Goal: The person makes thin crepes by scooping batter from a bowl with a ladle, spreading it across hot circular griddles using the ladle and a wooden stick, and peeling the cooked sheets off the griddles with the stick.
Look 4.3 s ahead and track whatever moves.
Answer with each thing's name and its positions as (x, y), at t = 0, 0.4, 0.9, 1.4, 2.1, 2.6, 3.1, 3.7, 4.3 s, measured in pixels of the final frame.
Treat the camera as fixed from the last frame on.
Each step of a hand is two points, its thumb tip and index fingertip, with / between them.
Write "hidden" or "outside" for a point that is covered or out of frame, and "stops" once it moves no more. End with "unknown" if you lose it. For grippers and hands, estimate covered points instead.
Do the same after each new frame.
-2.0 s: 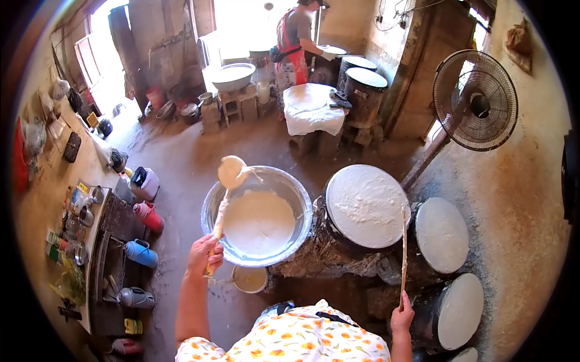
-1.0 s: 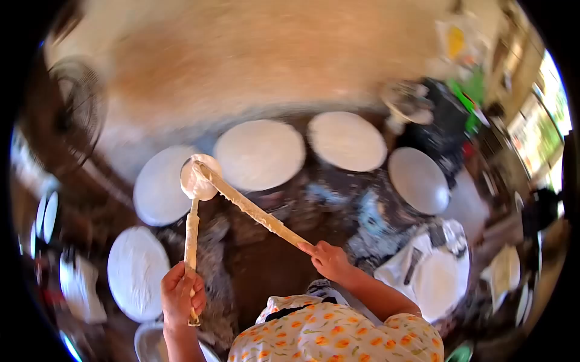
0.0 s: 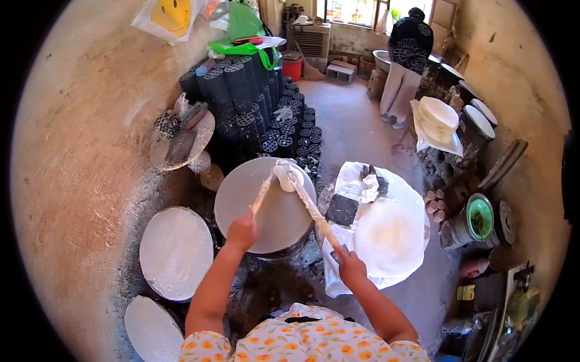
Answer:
metal ladle with wooden handle: (264, 190) (217, 155) (219, 199) (199, 198) (200, 198) (191, 203) (197, 222) (201, 243) (198, 259)
flat wooden spreading stick: (314, 213) (312, 211) (293, 203) (250, 217) (272, 207) (263, 205) (265, 193) (277, 232) (275, 244)
left hand: (253, 222)/(252, 209) (218, 201)/(214, 183) (215, 229)/(219, 227) (196, 233)/(202, 234) (196, 234)/(203, 234) (188, 242)/(197, 234) (198, 260)/(206, 256) (209, 283)/(215, 277) (198, 295)/(206, 286)
right hand: (344, 265)/(336, 246) (335, 266)/(329, 248) (309, 246)/(305, 225) (285, 254)/(273, 238) (308, 242)/(297, 226) (309, 234)/(294, 222) (311, 222)/(297, 210) (335, 233)/(315, 229) (331, 276)/(320, 269)

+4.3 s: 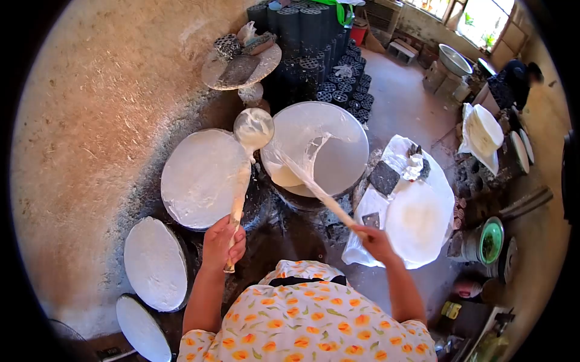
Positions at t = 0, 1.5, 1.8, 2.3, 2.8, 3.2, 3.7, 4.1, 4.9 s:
metal ladle with wooden handle: (243, 183) (217, 187) (229, 183) (230, 183) (236, 188) (223, 181) (245, 184) (257, 186) (278, 179)
flat wooden spreading stick: (317, 191) (335, 206) (339, 196) (353, 139) (356, 141) (351, 155) (328, 157) (323, 152) (337, 174)
left hand: (232, 223)/(242, 216) (203, 222)/(213, 219) (213, 219)/(224, 215) (217, 222)/(228, 218) (218, 227)/(231, 222) (207, 223)/(221, 216) (228, 223)/(238, 218) (242, 223)/(246, 226) (273, 203)/(274, 207)
right hand: (362, 239)/(355, 228) (347, 262)/(343, 245) (349, 247)/(346, 232) (369, 183)/(365, 171) (367, 194)/(365, 174) (365, 209)/(364, 187) (347, 214)/(345, 193) (349, 201)/(343, 181) (352, 235)/(351, 213)

